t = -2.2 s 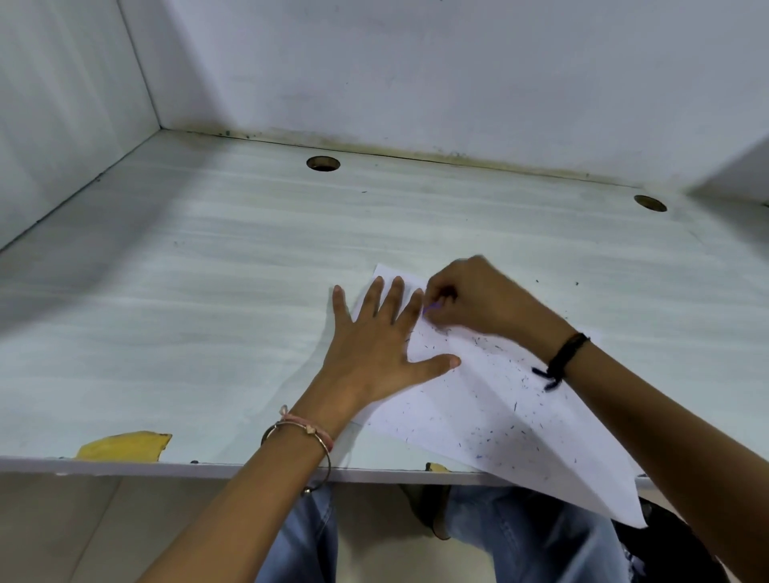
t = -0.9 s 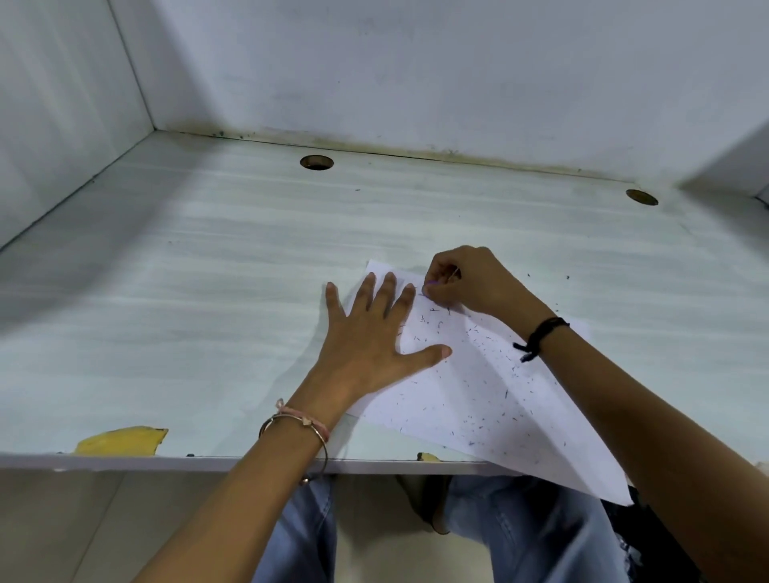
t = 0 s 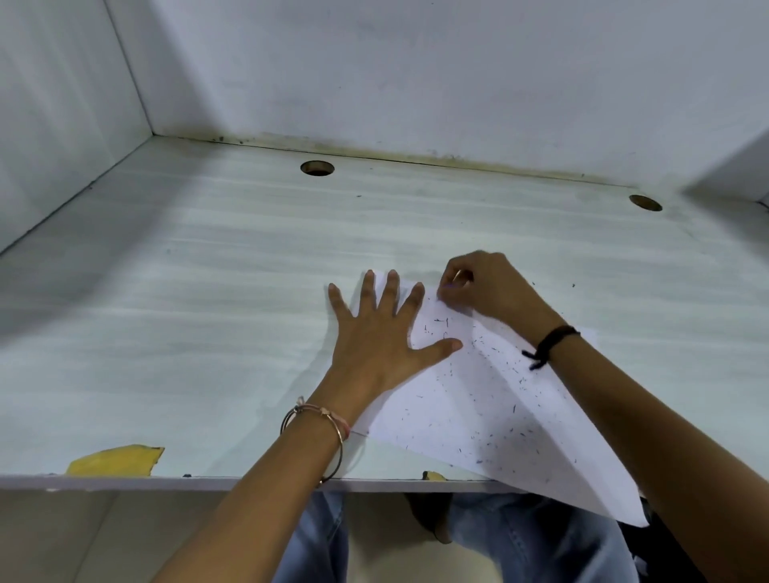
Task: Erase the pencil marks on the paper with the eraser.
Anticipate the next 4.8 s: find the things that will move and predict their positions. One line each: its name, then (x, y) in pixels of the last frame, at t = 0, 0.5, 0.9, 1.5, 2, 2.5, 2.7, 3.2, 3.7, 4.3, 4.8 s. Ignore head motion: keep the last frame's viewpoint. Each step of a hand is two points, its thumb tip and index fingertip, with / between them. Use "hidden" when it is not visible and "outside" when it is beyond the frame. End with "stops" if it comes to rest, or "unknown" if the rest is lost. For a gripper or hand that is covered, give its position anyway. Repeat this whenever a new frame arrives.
small purple eraser: (445, 292) (449, 285) (444, 284) (442, 301) (470, 272) (478, 292) (476, 293) (464, 295) (409, 369) (392, 360) (386, 389)
white sheet of paper: (491, 392) (492, 389) (492, 389) (492, 388) (488, 388) (480, 380) (479, 381) (486, 389) (489, 373) (480, 373) (478, 373)
left hand: (455, 339)/(420, 279) (455, 339)/(419, 278) (455, 338)/(415, 278) (454, 339)/(410, 276) (454, 340)/(410, 275) (452, 337)/(412, 276) (450, 319)/(421, 290) (401, 413)/(372, 333) (426, 408)/(374, 317) (421, 401)/(373, 316) (421, 403)/(373, 316)
right hand: (442, 295)/(441, 295) (444, 287)/(445, 286) (439, 287)/(440, 288) (436, 306)/(439, 306) (462, 278)/(456, 278) (475, 288)/(460, 289) (476, 296)/(452, 299) (455, 303)/(446, 300) (411, 378)/(396, 373) (392, 365)/(388, 362) (387, 387)/(381, 387)

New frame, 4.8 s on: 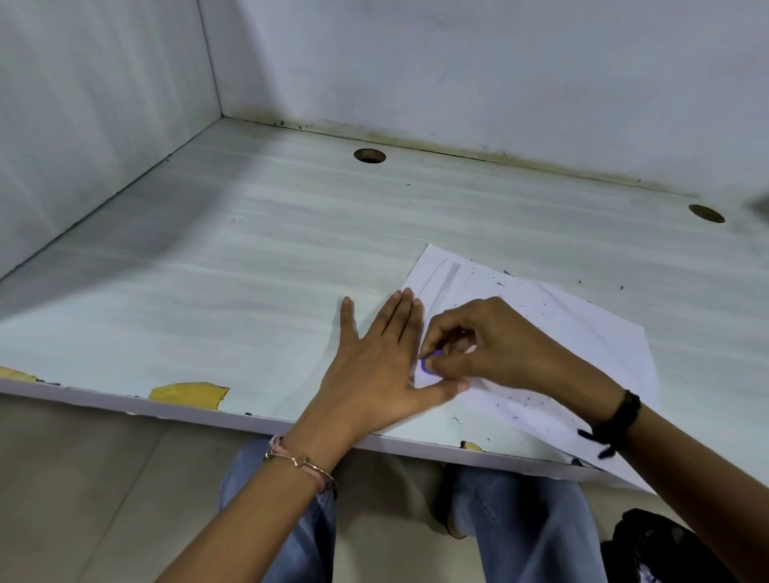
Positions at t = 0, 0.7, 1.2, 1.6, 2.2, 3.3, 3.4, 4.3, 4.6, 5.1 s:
small purple eraser: (430, 362) (445, 328) (453, 321) (440, 329) (458, 314) (457, 299) (440, 324) (445, 319) (451, 311) (444, 319)
left hand: (463, 378)/(419, 295) (466, 381)/(421, 295) (464, 380)/(421, 293) (464, 380)/(422, 293) (464, 381)/(421, 294) (478, 354)/(435, 277) stops
right hand: (431, 360)/(425, 359) (436, 341)/(435, 339) (444, 331)/(443, 330) (437, 339)/(433, 338) (452, 321)/(452, 322) (458, 308)/(452, 305) (447, 328)/(442, 325) (447, 327)/(444, 325) (452, 318)/(449, 316) (446, 324)/(442, 325)

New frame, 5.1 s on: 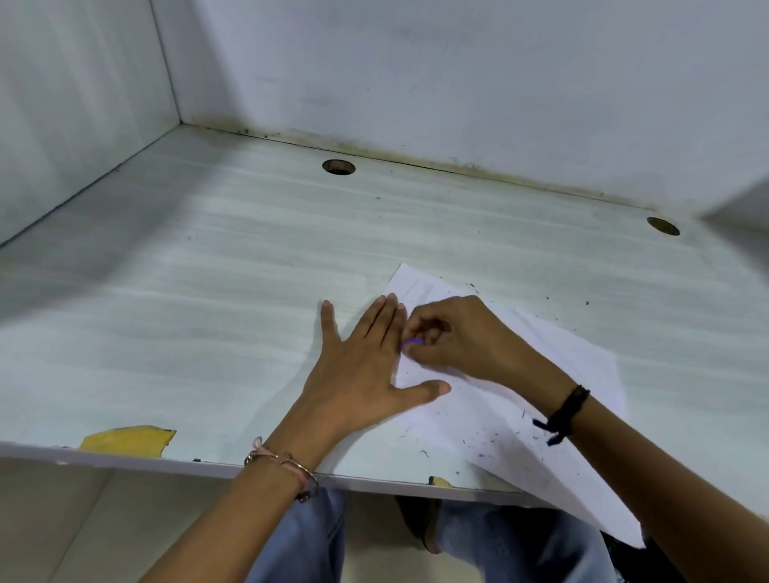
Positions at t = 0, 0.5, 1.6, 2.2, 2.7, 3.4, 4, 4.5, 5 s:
small purple eraser: (412, 343) (457, 318) (422, 334) (427, 325) (429, 325) (471, 312) (449, 307) (450, 306) (466, 291)
white sheet of paper: (490, 391) (492, 390) (491, 413) stops
left hand: (445, 380)/(408, 300) (444, 377)/(406, 299) (458, 360)/(424, 291) (457, 359)/(421, 288) (458, 360)/(422, 290) (463, 347)/(431, 290) (470, 349)/(434, 281) (469, 349)/(430, 281) (469, 347)/(420, 278)
right hand: (415, 348)/(410, 349) (457, 329)/(448, 327) (427, 337)/(424, 339) (430, 331)/(428, 332) (431, 333)/(428, 334) (470, 313)/(470, 313) (453, 311)/(448, 316) (447, 312)/(444, 314) (468, 290)/(466, 293)

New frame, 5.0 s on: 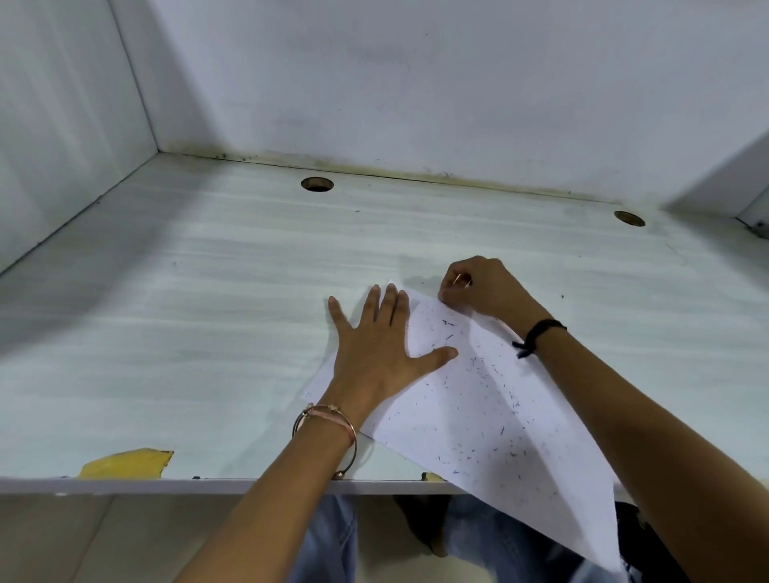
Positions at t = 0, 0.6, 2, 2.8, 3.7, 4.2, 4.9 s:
small purple eraser: (446, 295) hidden (365, 375) (370, 357) (365, 374) (411, 341) (398, 358)
white sheet of paper: (476, 409) (476, 408) (467, 386) (467, 386) (468, 386) (471, 386) (477, 387)
left hand: (452, 347)/(401, 286) (416, 324)/(399, 294) (398, 390)/(358, 314) (399, 390)/(361, 315) (400, 391)/(360, 315) (399, 390)/(359, 316) (415, 378)/(378, 304)
right hand: (448, 293)/(447, 296) (436, 302)/(435, 304) (368, 383)/(365, 383) (370, 366)/(368, 366) (368, 378)/(366, 377) (412, 351)/(405, 346) (400, 365)/(395, 361)

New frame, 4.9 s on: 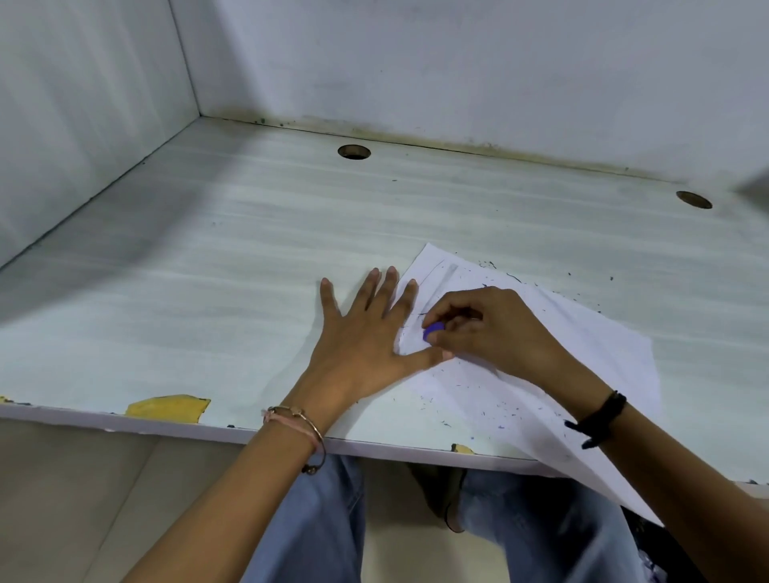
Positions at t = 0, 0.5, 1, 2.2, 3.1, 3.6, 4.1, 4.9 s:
small purple eraser: (433, 328) (434, 290) (416, 315) (434, 320) (465, 313) (445, 283) (429, 302) (434, 294)
white sheet of paper: (514, 364) (512, 365) (512, 364) (514, 365) (513, 373) (513, 381) stops
left hand: (449, 350)/(414, 273) (448, 350)/(414, 274) (448, 350)/(414, 274) (448, 353)/(414, 274) (450, 332)/(409, 285) (466, 339)/(421, 265) stops
right hand: (434, 336)/(429, 331) (432, 298)/(427, 297) (417, 322)/(413, 322) (430, 328)/(427, 327) (468, 320)/(460, 316) (446, 287)/(439, 289) (431, 309)/(430, 309) (438, 297)/(434, 300)

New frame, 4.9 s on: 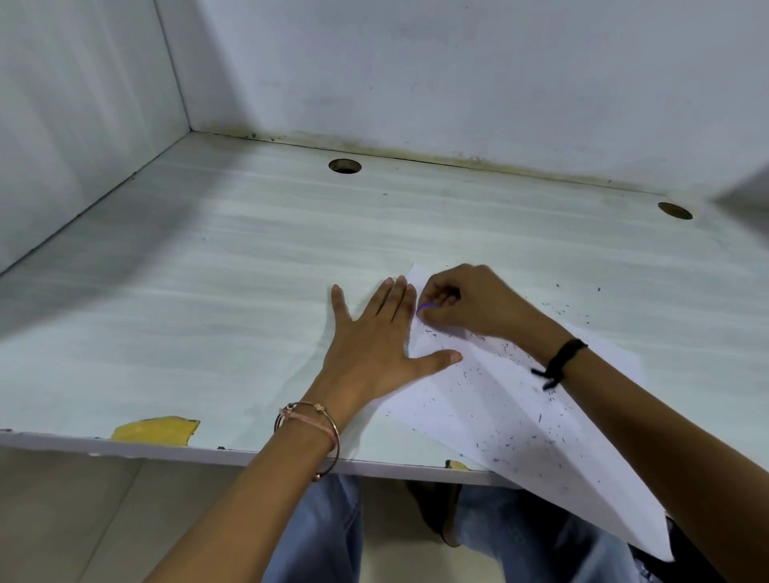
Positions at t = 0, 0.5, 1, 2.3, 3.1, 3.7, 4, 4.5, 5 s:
small purple eraser: (425, 308) (455, 279) (439, 313) (459, 276) (446, 284) (456, 276) (446, 305) (434, 310) (391, 350)
white sheet of paper: (505, 393) (504, 393) (512, 401) (512, 400) (510, 400) (511, 398) (508, 388) (519, 363) (517, 362)
left hand: (456, 350)/(413, 278) (456, 324)/(424, 277) (467, 340)/(429, 275) (467, 338)/(423, 273) (466, 339)/(421, 272) (463, 333)/(423, 275) (439, 304)/(422, 271) (419, 356)/(393, 295) (424, 372)/(394, 298)
right hand: (429, 311)/(426, 314) (457, 283)/(456, 282) (440, 320)/(435, 320) (455, 280)/(453, 283) (445, 287)/(443, 290) (455, 275)/(455, 281) (449, 305)/(443, 309) (434, 315)/(428, 308) (394, 353)/(390, 351)

